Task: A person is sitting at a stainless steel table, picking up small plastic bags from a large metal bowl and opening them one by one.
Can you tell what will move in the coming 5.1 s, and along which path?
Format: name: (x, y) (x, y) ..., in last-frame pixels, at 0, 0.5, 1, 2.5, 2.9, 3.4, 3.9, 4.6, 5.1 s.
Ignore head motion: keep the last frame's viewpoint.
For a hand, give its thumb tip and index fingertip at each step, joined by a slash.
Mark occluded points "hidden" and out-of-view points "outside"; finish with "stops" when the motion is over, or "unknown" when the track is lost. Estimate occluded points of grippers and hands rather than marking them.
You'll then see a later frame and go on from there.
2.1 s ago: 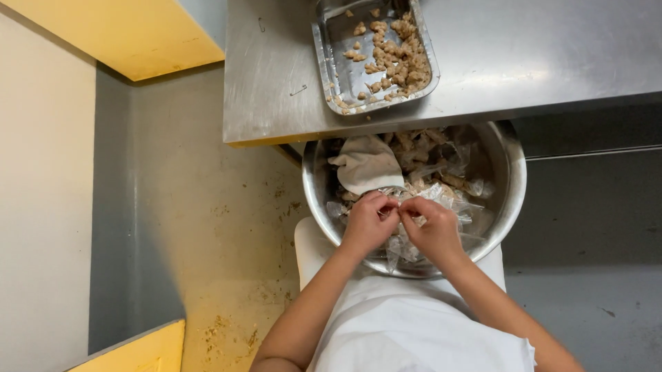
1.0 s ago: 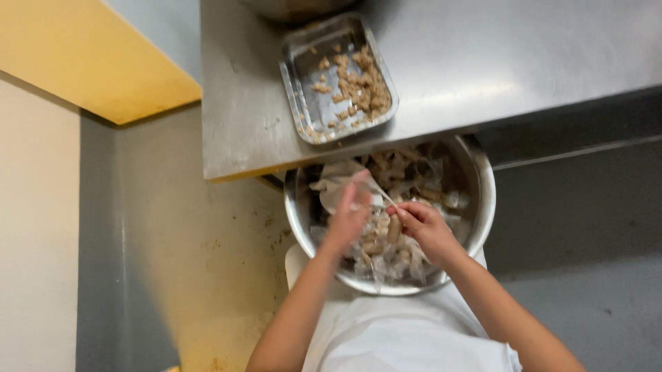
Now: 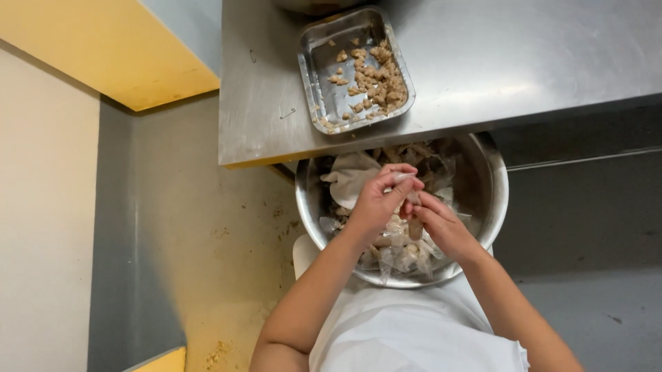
small clear bag of filling: (414, 215) (401, 205) (400, 229) (411, 196) (402, 206) (389, 212) (383, 220) (397, 222) (393, 217)
left hand: (410, 179)/(419, 184) (402, 197)/(409, 214) (302, 131)/(286, 116) (284, 119)/(287, 122) (406, 203)/(404, 216) (387, 208)/(385, 192) (379, 223)/(377, 221) (390, 212)/(392, 206) (392, 197)/(401, 201)
right hand: (414, 208)/(403, 197) (399, 206)/(384, 216) (397, 230)/(396, 236) (404, 206)/(402, 211) (399, 207)/(402, 207) (392, 215)/(394, 210) (386, 222)/(391, 212) (400, 217)/(390, 217) (393, 216)/(388, 220)

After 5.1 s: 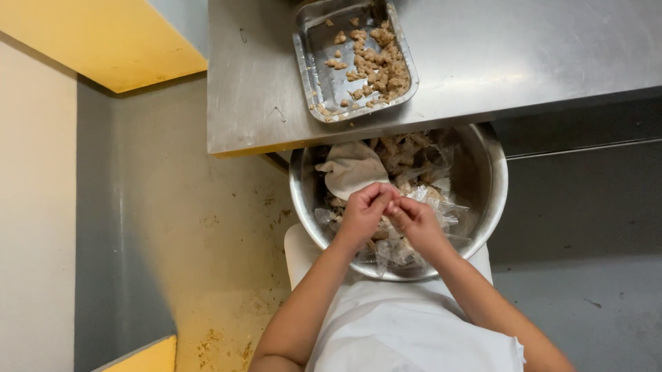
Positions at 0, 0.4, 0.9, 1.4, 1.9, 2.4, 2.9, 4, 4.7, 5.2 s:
small clear bag of filling: (391, 210) (400, 197) hidden hidden hidden hidden hidden hidden hidden hidden
small clear bag of filling: hidden hidden (430, 198) (433, 184) (393, 205) (397, 205) (405, 194) (411, 209) (388, 214) (386, 213)
left hand: (392, 189)/(400, 194) (406, 200)/(398, 174) (425, 213)/(430, 168) (428, 187)/(432, 197) (304, 131)/(308, 139) (297, 137)/(299, 120) (375, 178)/(374, 175) (414, 205)/(408, 216) (383, 211)/(384, 208) (382, 217)/(380, 214)
right hand: (390, 209)/(386, 212) (411, 188)/(401, 181) (434, 205)/(435, 205) (419, 203)/(403, 197) (404, 214)/(403, 228) (403, 215)/(402, 222) (411, 181)/(409, 181) (392, 193)/(392, 192) (392, 207)/(390, 203) (393, 211)/(394, 202)

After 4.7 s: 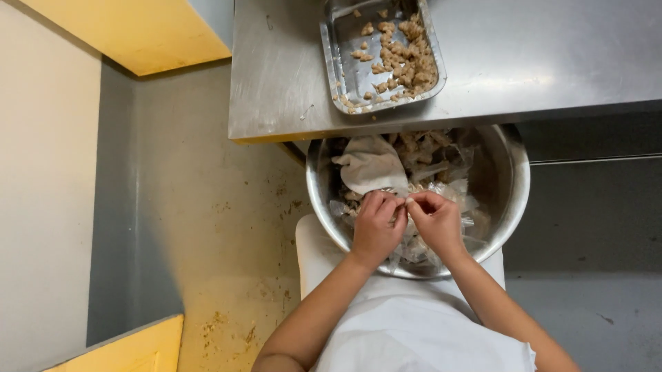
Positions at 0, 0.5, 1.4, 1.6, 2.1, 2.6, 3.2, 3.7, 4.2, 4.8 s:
small clear bag of filling: (405, 210) (404, 209) (420, 219) (422, 206) (381, 205) outside hidden hidden hidden hidden
small clear bag of filling: hidden hidden hidden hidden hidden hidden (406, 186) (407, 194) (393, 203) (426, 189)
left hand: (401, 206)/(403, 204) (399, 213)/(398, 210) (413, 196)/(420, 191) (397, 189)/(398, 185) (372, 173)/(377, 182) (384, 75)/(377, 19) (402, 200)/(401, 177) (407, 161)/(416, 183) (323, 113)/(310, 110) (346, 140)/(346, 138)
right hand: (410, 203)/(408, 199) (411, 207)/(413, 199) (420, 205)/(409, 202) (420, 203)/(412, 206) (400, 210)/(397, 212) (430, 177)/(427, 177) (415, 177)/(414, 177) (410, 202)/(404, 214) (407, 216)/(404, 228) (431, 179)/(427, 179)

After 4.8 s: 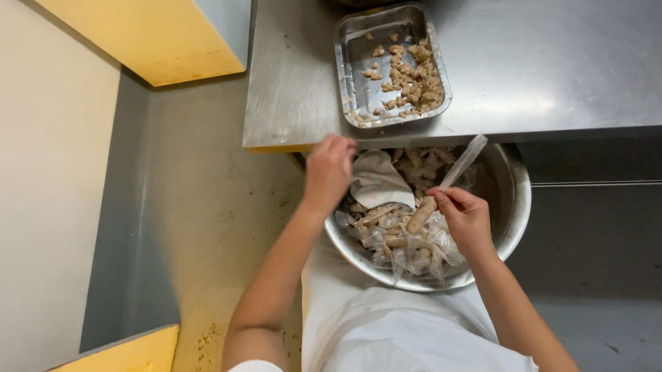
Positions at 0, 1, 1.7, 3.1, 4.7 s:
small clear bag of filling: (430, 202) (432, 196) (415, 213) (417, 248) hidden
left hand: (355, 152)/(355, 150) (315, 111)/(316, 108) (408, 201)/(410, 206) (415, 240)/(417, 234) unknown
right hand: (435, 192)/(431, 192) (421, 206)/(418, 205) (413, 216)/(410, 208) (417, 242)/(411, 243) (455, 205)/(456, 197)

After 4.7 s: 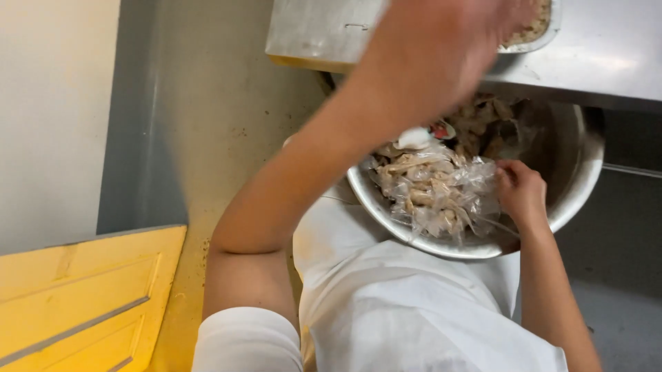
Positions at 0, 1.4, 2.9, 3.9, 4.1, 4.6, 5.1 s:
small clear bag of filling: (482, 176) (465, 164) (475, 174) (437, 176) (440, 177) (438, 185) (436, 184)
right hand: (498, 168)/(501, 160) (473, 187)/(463, 200) (458, 164)/(453, 163) (439, 180)/(441, 173) (442, 179)/(441, 177) (439, 182)/(444, 175) (440, 175)/(433, 179)

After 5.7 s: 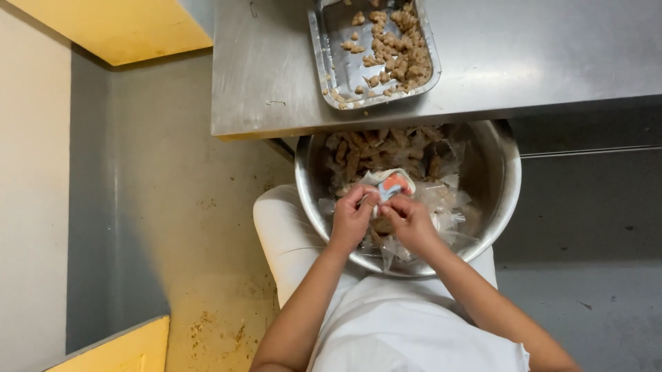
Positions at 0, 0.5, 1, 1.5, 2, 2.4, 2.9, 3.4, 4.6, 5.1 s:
small clear bag of filling: (379, 217) (413, 184) hidden hidden hidden hidden hidden hidden hidden hidden
small clear bag of filling: hidden hidden (450, 141) (407, 197) (382, 197) (386, 188) (410, 181) (416, 175) (390, 194) (390, 204)
white cloth: (389, 186) (364, 156) stops
left hand: (377, 191)/(379, 194) (405, 208)/(403, 180) (407, 179)/(408, 170) (415, 170)/(423, 176) (361, 156)/(367, 169) (306, 121)/(291, 103) (340, 147)/(336, 145) (385, 174)/(385, 171) (390, 189)/(386, 178) (385, 208)/(384, 203)
right hand: (381, 207)/(378, 206) (434, 162)/(433, 160) (451, 158)/(447, 150) (411, 188)/(403, 172) (397, 206)/(392, 219) (397, 203)/(395, 212) (413, 176)/(409, 175) (412, 176)/(405, 178) (393, 195)/(393, 188) (391, 203)/(394, 194)

